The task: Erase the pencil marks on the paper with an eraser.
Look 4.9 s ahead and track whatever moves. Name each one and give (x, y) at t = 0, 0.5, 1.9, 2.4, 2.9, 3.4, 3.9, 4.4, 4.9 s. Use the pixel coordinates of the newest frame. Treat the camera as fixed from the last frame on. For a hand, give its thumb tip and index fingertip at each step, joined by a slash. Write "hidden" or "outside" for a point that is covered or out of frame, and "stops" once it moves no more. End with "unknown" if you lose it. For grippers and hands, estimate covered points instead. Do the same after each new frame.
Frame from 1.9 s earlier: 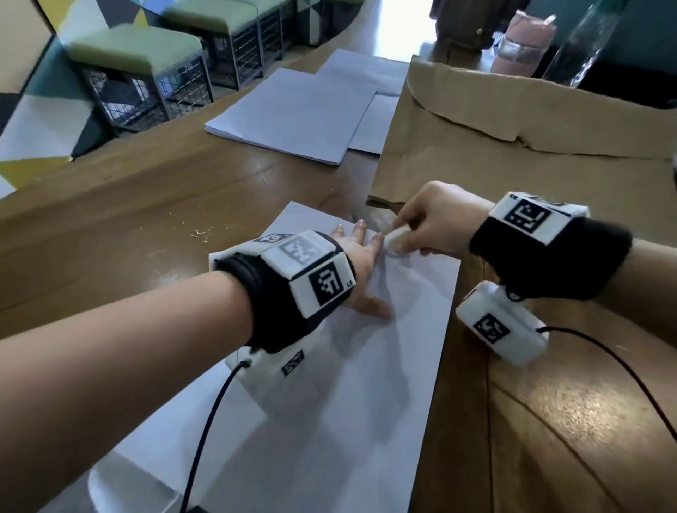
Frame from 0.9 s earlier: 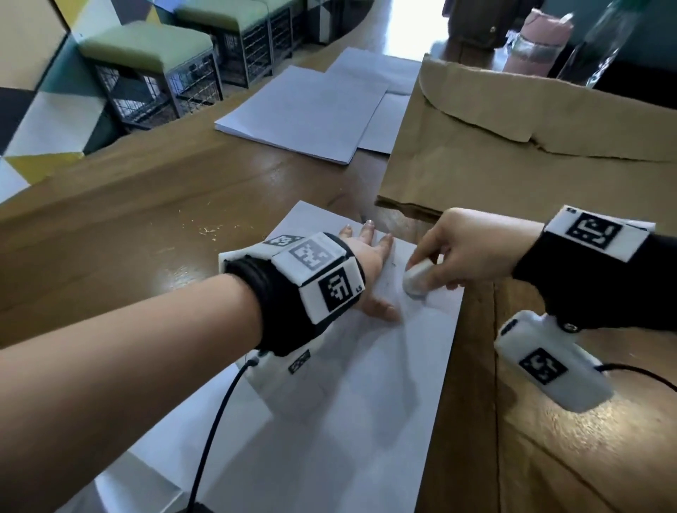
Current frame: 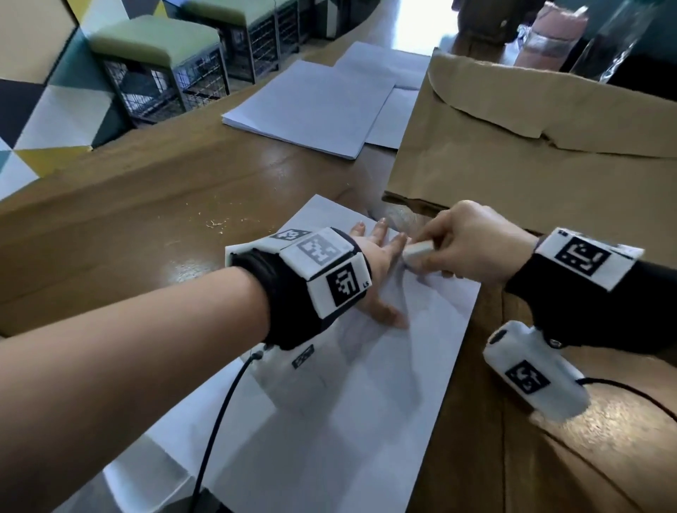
white eraser: (418, 253) (423, 312) (404, 256) (424, 315) (441, 275) (477, 252) (472, 260) (476, 261) (478, 261)
white paper sheet with pencil marks: (326, 370) (326, 370) (326, 370) (326, 370) (326, 370) (384, 366) stops
left hand: (405, 324)/(405, 227) (405, 335)/(401, 227) (401, 336)/(391, 222) (399, 339)/(402, 228) (409, 331)/(399, 222) (390, 275)/(344, 251) (390, 292)/(372, 233) (373, 270)/(344, 215) (381, 313)/(373, 257)
right hand: (406, 261)/(405, 260) (405, 321)/(405, 315) (390, 260)/(413, 272) (405, 319)/(413, 323) (420, 279)/(430, 284) (476, 237)/(466, 262) (467, 249)/(466, 264) (471, 249)/(475, 268) (473, 248)/(481, 268)

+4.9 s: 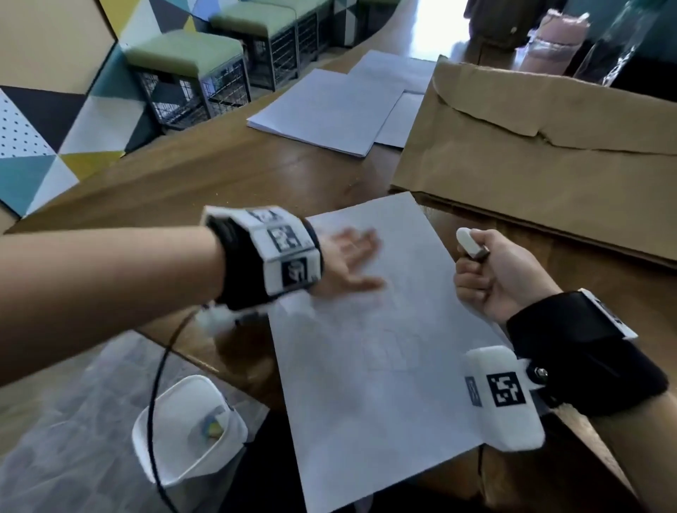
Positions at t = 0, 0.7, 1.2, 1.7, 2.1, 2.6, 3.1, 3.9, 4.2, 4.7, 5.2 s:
white eraser: (471, 243) (434, 239) (353, 254) (369, 249) (377, 242) (353, 236) (343, 265) (367, 282) (356, 248) (356, 271) (356, 274)
white paper sheet with pencil marks: (381, 328) (373, 329) (355, 307) (347, 306) stops
left hand: (383, 287)/(377, 241) (363, 319)/(371, 230) (354, 301)/(351, 215) (351, 294)/(351, 210) (352, 296)/(355, 211) (352, 300)/(352, 210) (352, 303)/(351, 209) (348, 302)/(358, 210) (348, 303)/(356, 211) (350, 305)/(354, 210) (349, 308)/(363, 213)
right hand: (467, 233)/(473, 250) (424, 231)/(421, 242) (355, 242)/(371, 252) (361, 235)/(376, 238) (372, 232)/(393, 229) (345, 244)/(375, 245) (340, 271)/(377, 270) (355, 292)/(379, 287) (348, 260)/(383, 267) (348, 276)/(399, 278) (347, 278)/(391, 279)

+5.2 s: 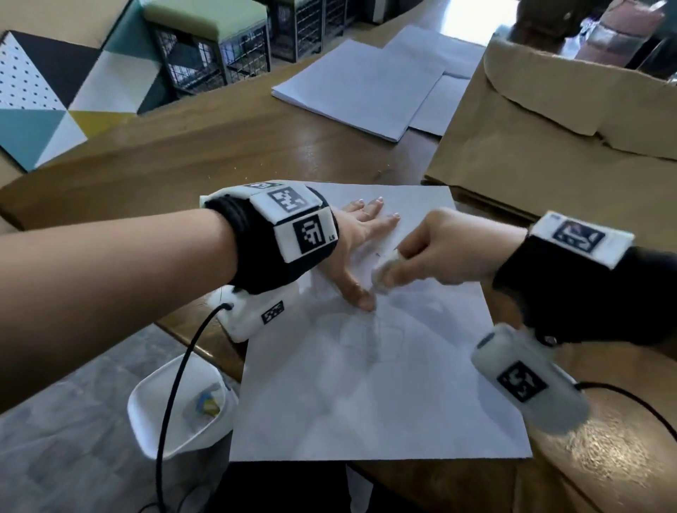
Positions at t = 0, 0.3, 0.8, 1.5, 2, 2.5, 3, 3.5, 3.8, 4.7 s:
white eraser: (385, 273) (399, 266) (401, 270) (410, 279) (412, 286) (409, 245) (417, 259) (423, 296) (424, 256) (408, 294)
left hand: (370, 308)/(392, 205) (370, 307)/(393, 205) (369, 307)/(397, 206) (388, 315)/(394, 206) (389, 317)/(399, 207) (390, 316)/(399, 208) (387, 314)/(400, 207) (386, 317)/(405, 207) (386, 317)/(419, 217) (390, 318)/(416, 214)
right hand: (373, 276)/(425, 283) (384, 274)/(421, 284) (388, 278)/(427, 288) (393, 291)/(402, 284) (399, 292)/(398, 277) (398, 257)/(410, 243) (400, 273)/(405, 263) (406, 306)/(411, 300) (404, 261)/(415, 262) (391, 297)/(409, 294)

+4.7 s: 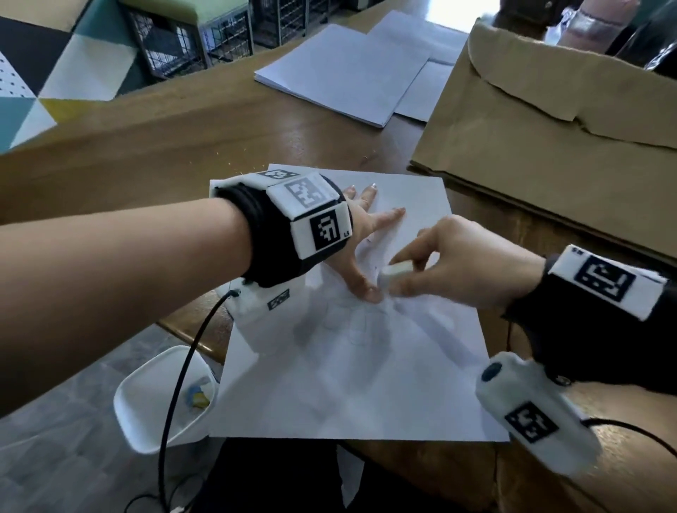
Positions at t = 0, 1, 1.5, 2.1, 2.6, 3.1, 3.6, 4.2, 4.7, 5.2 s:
white eraser: (395, 276) (404, 268) (435, 257) (525, 240) (522, 240) (522, 242) (521, 242) (411, 254) (425, 274) (329, 259)
white paper sheet with pencil marks: (358, 293) (358, 293) (375, 295) (408, 291) (403, 290) (403, 290) (403, 290) (408, 300) (396, 333) (391, 327)
left hand: (378, 301)/(402, 198) (374, 301)/(383, 190) (395, 296)/(383, 190) (473, 354)/(484, 272) (459, 306)/(464, 249) (353, 232)/(349, 186) (316, 244)/(281, 162) (335, 309)/(365, 212) (333, 260)/(371, 210) (323, 305)/(364, 211)
right hand: (378, 280)/(396, 277) (389, 267)/(417, 267) (429, 245)/(465, 254) (520, 224)/(517, 246) (518, 225)/(514, 249) (518, 223)/(513, 250) (520, 224)/(513, 249) (393, 231)/(380, 251) (412, 252)/(416, 277) (326, 259)/(349, 267)

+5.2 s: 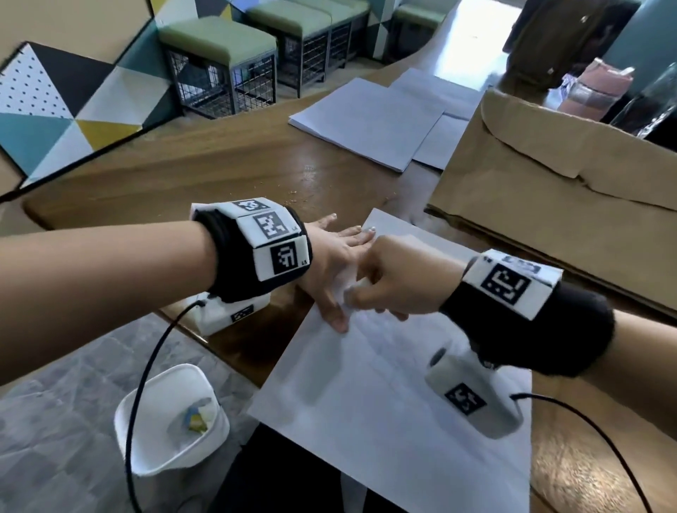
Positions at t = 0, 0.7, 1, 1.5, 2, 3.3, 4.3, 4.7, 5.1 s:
white eraser: (357, 291) (358, 295) (362, 288) (368, 287) (377, 259) (373, 319) (365, 286) (379, 259) (377, 277)
left hand: (346, 333)/(385, 248) (347, 333)/(378, 236) (346, 332)/(379, 239) (346, 332)/(376, 234) (345, 332)/(378, 234) (344, 330)/(374, 233) (345, 332)/(380, 235) (344, 330)/(380, 233) (344, 331)/(377, 238)
right hand: (352, 290)/(375, 300) (353, 291)/(379, 291) (355, 283)/(378, 281) (359, 284)/(399, 279) (367, 258)/(402, 267) (361, 321)/(409, 323) (358, 295)/(390, 307) (373, 268)/(359, 260) (375, 278)/(351, 277)

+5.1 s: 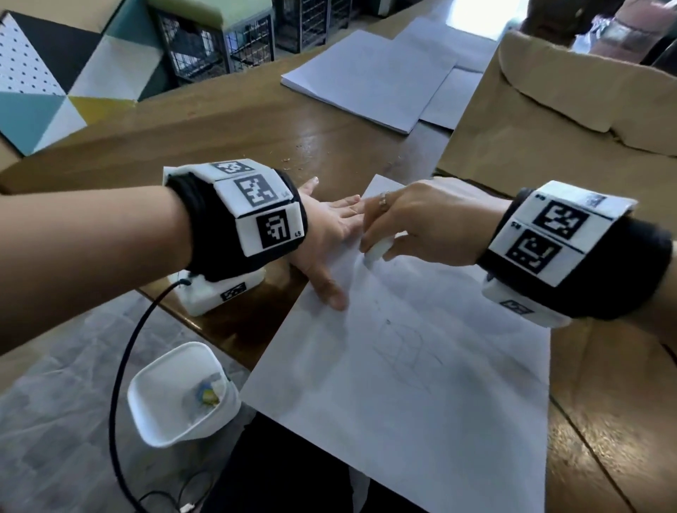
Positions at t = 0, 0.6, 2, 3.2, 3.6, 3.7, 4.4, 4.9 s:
white eraser: (379, 249) (430, 253) (411, 255) (419, 249) (417, 247) (415, 294) (422, 276) (415, 309)
left hand: (343, 308)/(379, 207) (343, 309)/(385, 203) (363, 323)/(401, 210) (362, 322)/(411, 215) stops
right hand: (376, 250)/(350, 250) (418, 257)/(407, 255) (394, 252)/(403, 255) (398, 247)/(407, 253) (397, 246)/(401, 248) (398, 298)/(397, 289) (403, 280)/(409, 278) (398, 310)/(398, 304)

